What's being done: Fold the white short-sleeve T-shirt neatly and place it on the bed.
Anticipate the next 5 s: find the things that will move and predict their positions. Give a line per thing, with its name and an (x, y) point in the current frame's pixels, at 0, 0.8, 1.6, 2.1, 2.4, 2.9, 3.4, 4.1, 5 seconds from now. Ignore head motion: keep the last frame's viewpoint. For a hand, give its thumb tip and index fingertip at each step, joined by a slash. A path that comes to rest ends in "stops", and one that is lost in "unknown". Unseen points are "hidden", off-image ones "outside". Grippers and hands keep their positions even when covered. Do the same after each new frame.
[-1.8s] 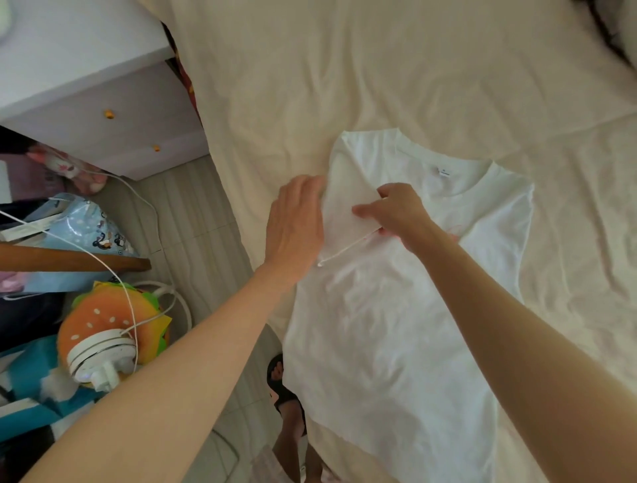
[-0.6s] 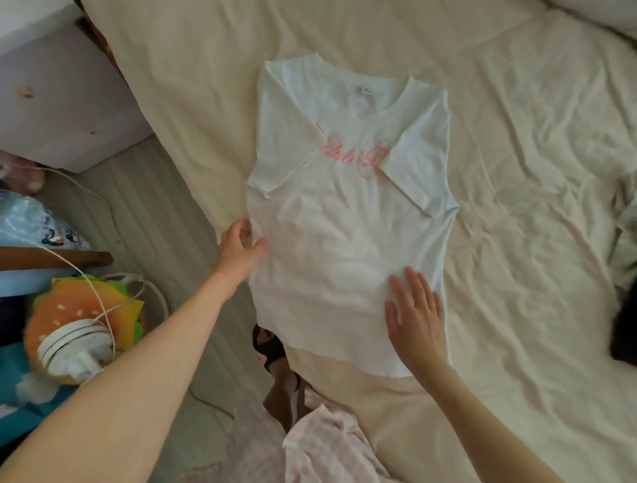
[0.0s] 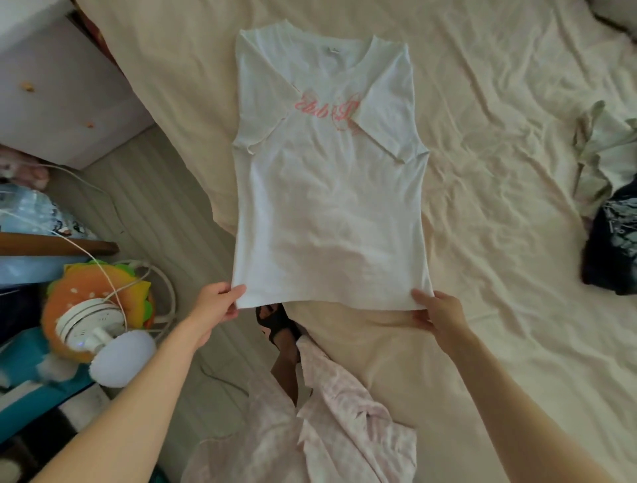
white T-shirt with pink lettering: (330, 174) (338, 154) (329, 102) (328, 109) (328, 108) (375, 50) (377, 103) (383, 112) (393, 105)
left hand: (242, 286)/(245, 289) (218, 216)/(221, 215) (222, 122)/(218, 115) (239, 145)/(243, 149) (237, 145)/(237, 146) (400, 89)/(388, 78) (338, 173)/(345, 149) (330, 176)/(342, 162) (352, 57)/(349, 62)
right hand: (411, 294)/(411, 295) (467, 216)/(467, 220) (437, 122)/(435, 123) (419, 158)/(420, 154) (428, 161)/(432, 167) (448, 127)/(415, 138) (418, 133)/(419, 132) (417, 157)/(416, 160) (468, 76)/(459, 86)

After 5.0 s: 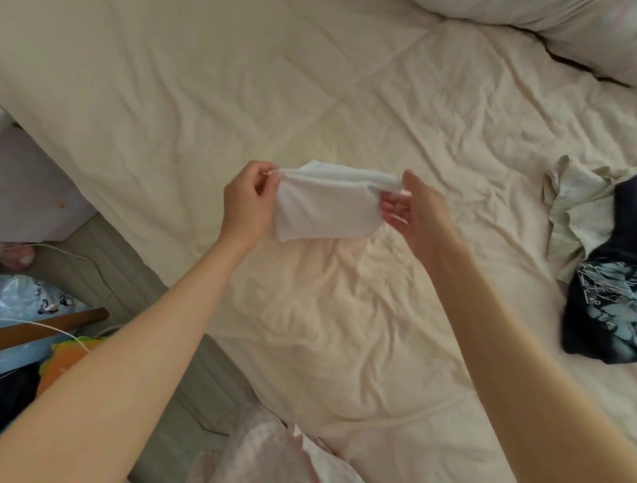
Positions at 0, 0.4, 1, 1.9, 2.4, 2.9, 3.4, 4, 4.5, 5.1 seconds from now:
white T-shirt with pink lettering: (331, 202) (329, 198) (329, 203) (330, 265) (423, 457) outside outside outside outside outside
left hand: (275, 172)/(276, 172) (289, 197)/(268, 194) (279, 190)/(274, 196) (273, 254)/(271, 251) outside outside outside outside outside outside
right hand: (401, 174)/(394, 183) (334, 232)/(339, 195) (376, 191)/(388, 186) (391, 257)/(382, 257) outside outside outside outside outside outside

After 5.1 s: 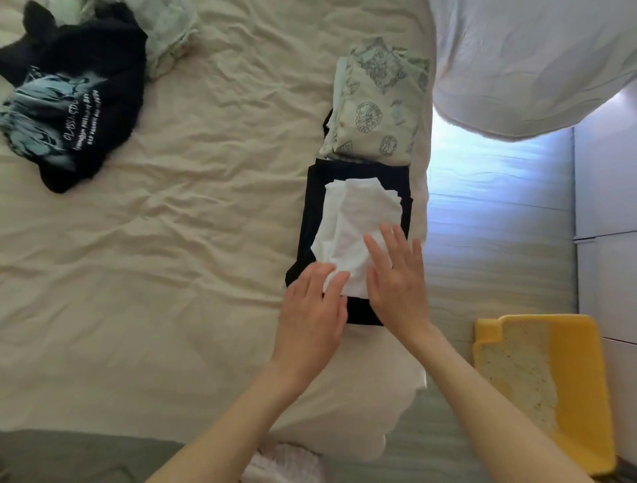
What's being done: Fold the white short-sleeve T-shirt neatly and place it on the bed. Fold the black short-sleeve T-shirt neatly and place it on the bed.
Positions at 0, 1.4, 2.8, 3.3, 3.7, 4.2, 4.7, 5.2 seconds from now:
white T-shirt with pink lettering: (356, 229) (207, 110) (207, 110) (207, 110) (207, 110) hidden hidden hidden
black T-shirt with butterfly print: (72, 95) (72, 95) outside outside outside hidden hidden hidden
left hand: (340, 294)/(345, 274) outside outside outside unknown
right hand: (375, 264)/(370, 237) outside outside outside unknown

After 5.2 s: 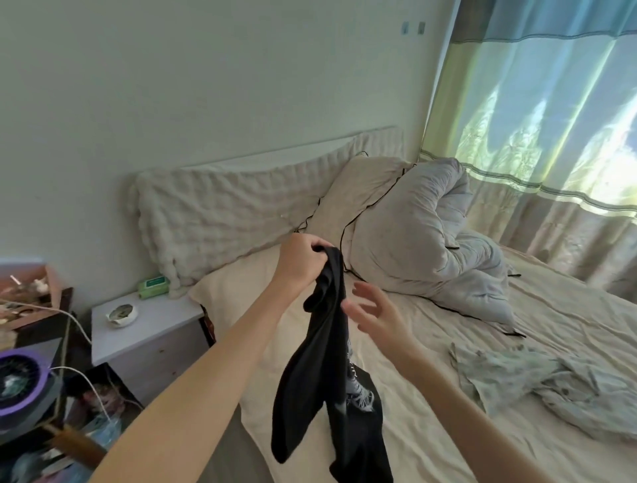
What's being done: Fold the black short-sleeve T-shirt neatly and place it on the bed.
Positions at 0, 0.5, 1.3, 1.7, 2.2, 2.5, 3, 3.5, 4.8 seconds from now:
black T-shirt with butterfly print: (326, 373) (355, 373) (357, 352) (374, 254) (383, 424) (383, 424) (371, 408) (371, 405) (385, 328)
left hand: (319, 251)/(335, 248) (310, 275)/(323, 271) (283, 245)/(288, 243) (294, 165)/(301, 159) outside (331, 448)/(333, 449) (320, 356)/(318, 333) (362, 406)/(368, 401) (357, 271)/(362, 270)
right hand: (343, 298)/(348, 281) (384, 310)/(375, 308) (414, 272)/(413, 277) (450, 166)/(442, 162) outside (422, 425)/(421, 432) (370, 368)/(371, 363) (356, 357)/(367, 366) (440, 258)/(432, 254)

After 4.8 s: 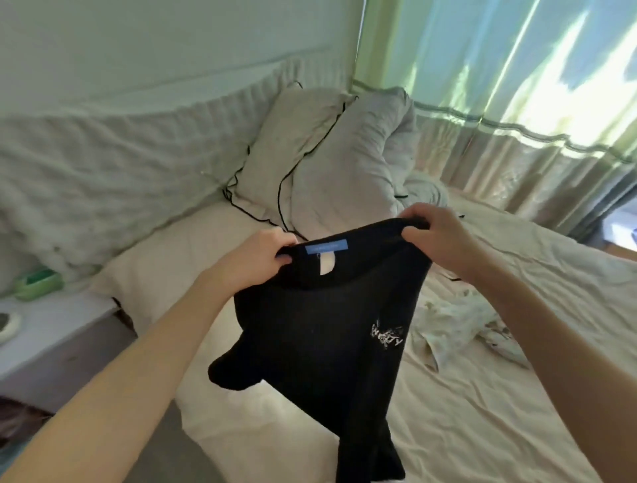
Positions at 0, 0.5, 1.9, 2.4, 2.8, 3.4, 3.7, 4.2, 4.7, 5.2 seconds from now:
black T-shirt with butterfly print: (333, 334) (357, 311) outside (322, 397) (286, 343) (291, 363) (289, 365) (298, 378) (302, 386) (300, 378)
left hand: (290, 257)/(296, 253) (227, 234)/(243, 237) outside (208, 271)/(199, 270) (211, 259)/(208, 247) (247, 419)/(232, 418) (268, 473)/(256, 475) outside outside outside
right hand: (401, 230)/(391, 227) (461, 196)/(463, 218) outside (406, 225)/(410, 232) (329, 233)/(329, 233) (373, 385)/(381, 385) (384, 426)/(390, 431) (421, 409)/(428, 424) (425, 434)/(429, 439) (419, 445)/(430, 428)

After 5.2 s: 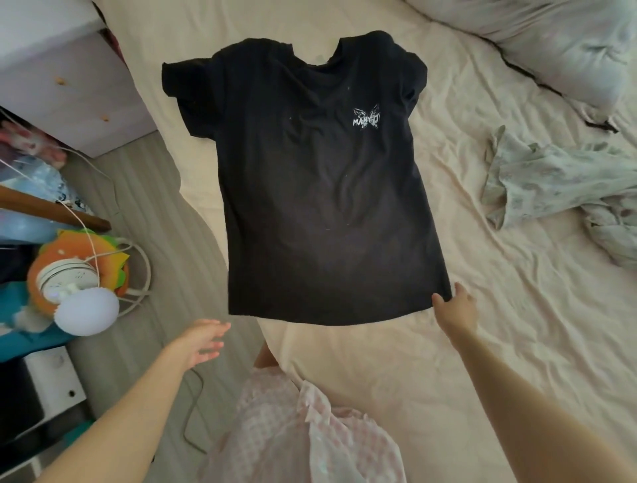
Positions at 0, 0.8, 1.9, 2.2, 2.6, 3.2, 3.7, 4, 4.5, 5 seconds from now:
black T-shirt with butterfly print: (320, 184) (309, 167) (301, 148) (304, 141) (302, 139) (300, 138) (316, 145) (321, 139) (322, 155) (324, 154)
left hand: (231, 326)/(223, 322) (174, 158)/(178, 156) (240, 133)/(246, 128) (238, 130)/(233, 128) (220, 136)/(221, 131) (218, 148)/(216, 134) (275, 37)/(276, 32) (274, 33)/(274, 42) (307, 55)/(306, 35) (328, 119)/(333, 96)
right hand: (437, 293)/(457, 284) (230, 146)/(238, 115) (308, 88)/(317, 98) (251, 43)/(266, 67) (239, 45)/(257, 53) (288, 44)/(290, 50) (358, 46)/(359, 29) (364, 26)/(368, 26) (428, 37)/(424, 60) (413, 100)/(416, 99)

